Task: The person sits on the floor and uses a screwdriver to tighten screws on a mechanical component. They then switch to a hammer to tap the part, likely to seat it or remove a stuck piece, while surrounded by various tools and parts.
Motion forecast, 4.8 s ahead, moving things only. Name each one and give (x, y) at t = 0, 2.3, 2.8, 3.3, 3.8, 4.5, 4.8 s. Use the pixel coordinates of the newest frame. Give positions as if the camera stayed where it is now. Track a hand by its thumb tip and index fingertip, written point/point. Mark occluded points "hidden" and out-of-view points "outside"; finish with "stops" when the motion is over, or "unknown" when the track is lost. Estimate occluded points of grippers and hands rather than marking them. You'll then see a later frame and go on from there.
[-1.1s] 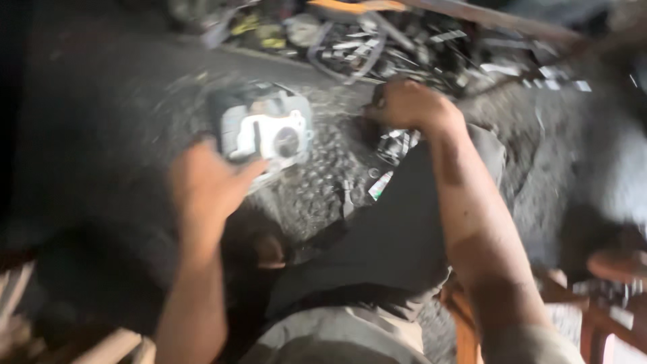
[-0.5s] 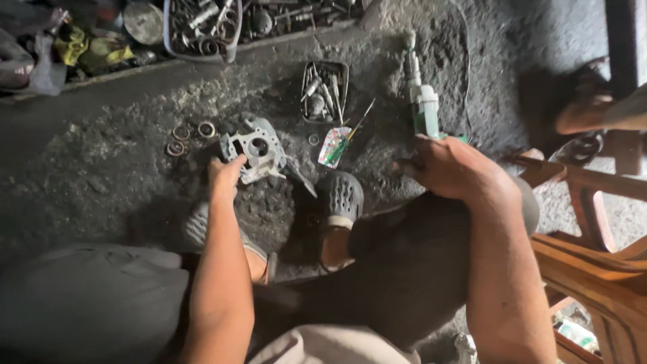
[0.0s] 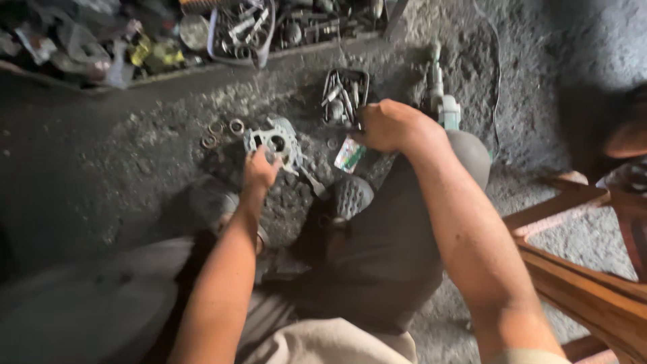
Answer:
green-handled screwdriver: (354, 157) (354, 157) (354, 157) (354, 157) (354, 157) (366, 132) (358, 114)
right hand: (350, 139)/(371, 132) (357, 147)/(367, 130) (355, 163)/(368, 151) (321, 176)/(324, 175) (308, 174)/(321, 170) (362, 130)/(386, 140) (365, 110)/(382, 120)

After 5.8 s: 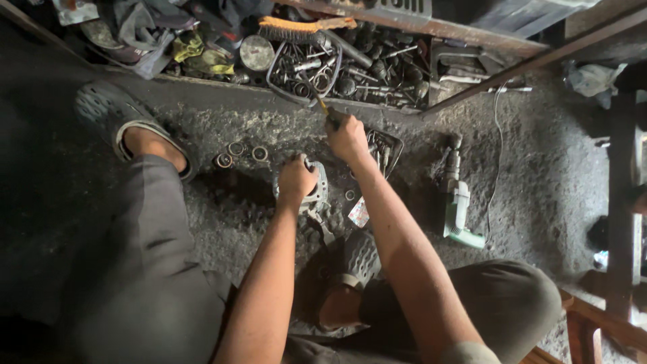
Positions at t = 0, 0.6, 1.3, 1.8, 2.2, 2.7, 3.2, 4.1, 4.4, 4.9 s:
silver engine cylinder head: (306, 187) (304, 188) (311, 209) (324, 216) (322, 213) (320, 214) (317, 214) (292, 211) (286, 220) (275, 219)
green-handled screwdriver: (328, 113) (316, 101) (427, 209) (409, 249) (396, 245) (387, 227) (389, 238) (373, 255) (337, 264) (321, 274)
metal socket tube: (307, 65) (301, 58) (366, 143) (338, 173) (328, 177) (329, 181) (336, 180) (328, 202) (294, 211) (286, 211)
left hand: (321, 160)/(307, 150) (331, 162)/(305, 142) (330, 175)/(317, 173) (342, 191)/(328, 150) (334, 181)/(333, 162) (332, 180)/(334, 168) (338, 200)/(331, 175) (302, 200)/(288, 179) (294, 185)/(276, 179) (284, 183)/(247, 166)
right hand: (323, 116)/(326, 103) (311, 99)/(313, 100) (386, 190)/(384, 174) (358, 202)/(352, 178) (350, 204)/(343, 181) (355, 205)/(347, 183) (356, 202)/(350, 173) (337, 206)/(341, 186) (304, 213)/(311, 201) (285, 228)/(290, 211)

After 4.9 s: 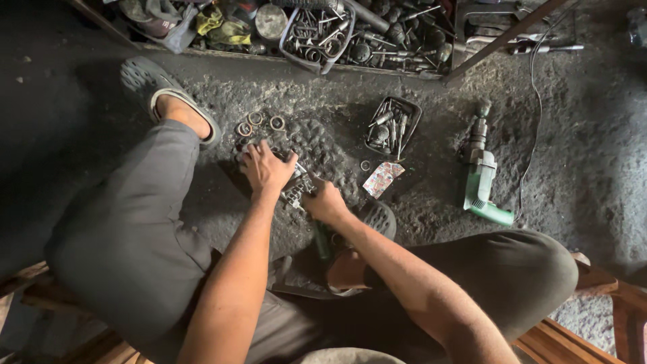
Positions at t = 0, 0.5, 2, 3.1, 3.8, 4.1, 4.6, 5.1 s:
silver engine cylinder head: (288, 182) (291, 183) (298, 175) (296, 172) (290, 170) (288, 167) (289, 166) (297, 163)
green-handled screwdriver: (317, 222) (303, 207) (328, 199) (329, 198) (317, 199) (305, 196) (310, 227) (311, 213)
metal socket tube: (299, 176) (299, 179) (305, 172) (302, 169) (294, 171) (290, 165) (290, 166) (300, 164)
left hand: (298, 149)/(264, 133) (304, 156)/(265, 138) (310, 146)/(283, 132) (307, 141)/(282, 135) (306, 142)/(287, 133) (307, 133)/(288, 129) (304, 129)/(279, 137) (311, 131)/(279, 122)
right hand: (299, 193)/(306, 178) (301, 190)/(306, 188) (325, 211)/(331, 206) (319, 215)/(348, 183) (318, 210)/(320, 197) (300, 206)/(304, 199) (311, 246)/(315, 241) (307, 222)/(318, 225)

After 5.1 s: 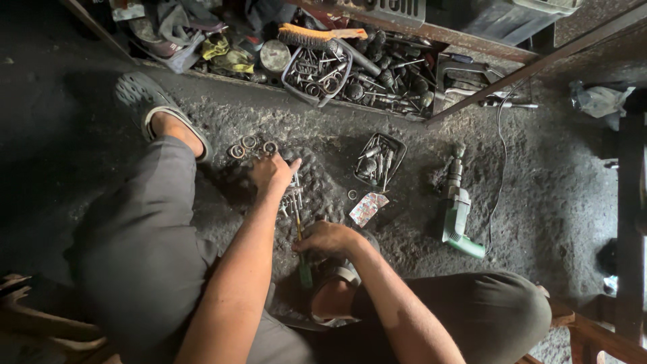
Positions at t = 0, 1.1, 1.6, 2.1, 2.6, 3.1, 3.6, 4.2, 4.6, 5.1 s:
silver engine cylinder head: (287, 189) (285, 190) (289, 189) (291, 193) (290, 194) (280, 192) (282, 189) (284, 193) (294, 197) (291, 203)
green-handled screwdriver: (301, 241) (308, 233) (307, 246) (308, 235) (304, 227) (305, 234) (327, 229) (325, 236) (334, 229) (316, 230)
metal socket tube: (291, 191) (289, 191) (290, 192) (292, 193) (292, 193) (284, 189) (286, 194) (294, 198) (294, 198) (293, 204)
left hand: (304, 160)/(272, 149) (304, 168)/(286, 158) (308, 169)/(288, 160) (307, 167)/(286, 160) (308, 167)/(286, 161) (302, 162)/(280, 156) (302, 164)/(272, 150) (303, 163)/(274, 160) (312, 169)/(279, 157) (306, 170)/(271, 156)
right hand: (295, 249)/(305, 252) (305, 240)/(310, 235) (306, 258)/(314, 259) (306, 236)/(307, 241) (304, 227)/(304, 230) (305, 246)/(307, 246) (302, 191)/(306, 197) (316, 209)/(320, 216) (330, 227)/(334, 233) (311, 225)/(314, 212)

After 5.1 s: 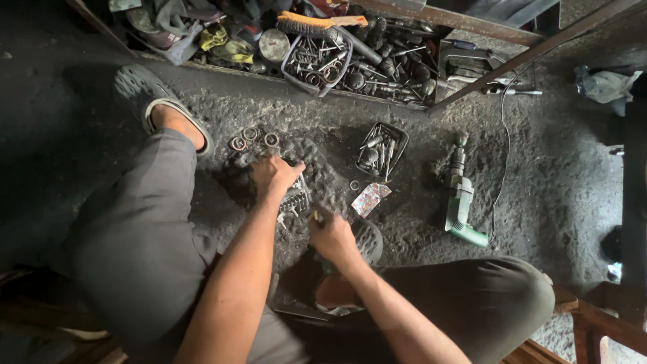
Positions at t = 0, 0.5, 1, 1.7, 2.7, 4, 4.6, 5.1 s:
green-handled screwdriver: (317, 222) (316, 231) (307, 234) (296, 252) (299, 228) (296, 216) (308, 239) (289, 233)
metal socket tube: (294, 198) (293, 193) (282, 191) (282, 191) (281, 190) (283, 196) stops
left hand: (307, 163)/(271, 149) (302, 161)/(267, 157) (297, 163)/(265, 160) (299, 163)/(267, 158) (299, 165)/(268, 159) (303, 168)/(269, 156) (299, 166)/(267, 157) (302, 167)/(269, 151)
right hand: (313, 218)/(316, 205) (312, 229)/(310, 213) (304, 232)/(305, 223) (294, 244)/(295, 245) (295, 228)/(296, 224) (297, 211)/(290, 213) (305, 245)/(308, 245) (291, 223)/(285, 223)

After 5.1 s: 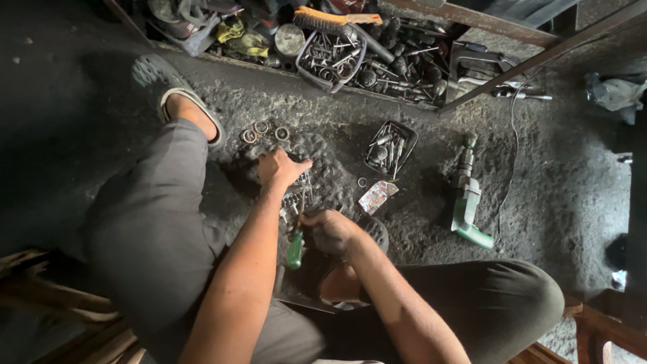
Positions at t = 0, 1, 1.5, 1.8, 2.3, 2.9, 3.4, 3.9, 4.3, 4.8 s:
green-handled screwdriver: (299, 226) (300, 237) (294, 245) (298, 223) (299, 212) (305, 231) (291, 243) (295, 234) (305, 223) (318, 225)
left hand: (313, 163)/(280, 147) (312, 163)/(281, 153) (311, 160)/(280, 152) (312, 161)/(280, 151) (312, 160)/(281, 153) (311, 162)/(280, 154) (312, 161)/(280, 153) (294, 145)/(246, 151) (295, 148)/(256, 155) (298, 147)/(254, 153)
right hand: (301, 218)/(295, 217) (300, 231)/(300, 231) (297, 236)/(294, 238) (301, 214)/(295, 215) (305, 205)/(298, 206) (305, 225)/(305, 217) (298, 241)/(288, 237) (299, 226)/(293, 226) (299, 225)/(303, 218) (317, 241)/(317, 240)

